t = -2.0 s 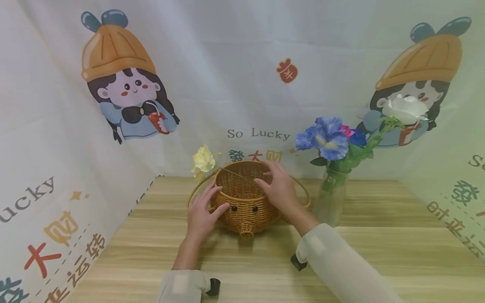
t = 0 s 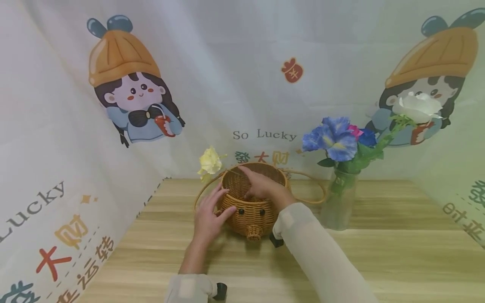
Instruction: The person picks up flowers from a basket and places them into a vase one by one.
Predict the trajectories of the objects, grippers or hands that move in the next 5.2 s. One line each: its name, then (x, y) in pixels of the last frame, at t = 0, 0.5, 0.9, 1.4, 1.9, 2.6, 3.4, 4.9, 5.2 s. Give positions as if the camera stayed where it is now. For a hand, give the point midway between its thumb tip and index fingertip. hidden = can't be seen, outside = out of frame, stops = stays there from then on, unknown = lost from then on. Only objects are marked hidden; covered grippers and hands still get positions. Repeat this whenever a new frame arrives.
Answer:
yellow artificial flower: (211, 162) (210, 161) (219, 153) (227, 137) (234, 135) (244, 123) (275, 107) (399, 113) (406, 117)
right hand: (236, 179) (236, 184) (236, 183) (238, 174) (240, 172) (244, 163) (270, 155) (343, 166) (353, 169)

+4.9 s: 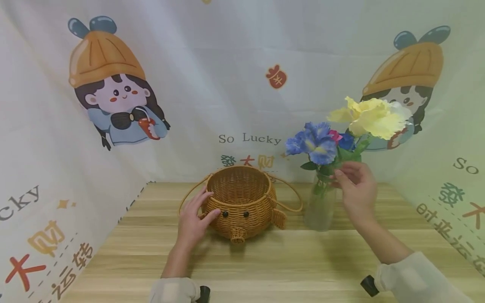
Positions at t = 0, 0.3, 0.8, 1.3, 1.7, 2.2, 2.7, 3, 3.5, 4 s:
yellow artificial flower: (373, 119) (379, 122) (403, 119) (437, 109) (454, 101) (412, 113) (405, 123) (398, 135) (383, 152) hidden
right hand: (325, 168) (334, 171) (345, 167) (356, 152) (363, 145) (346, 152) (343, 156) (337, 163) (325, 168) unknown

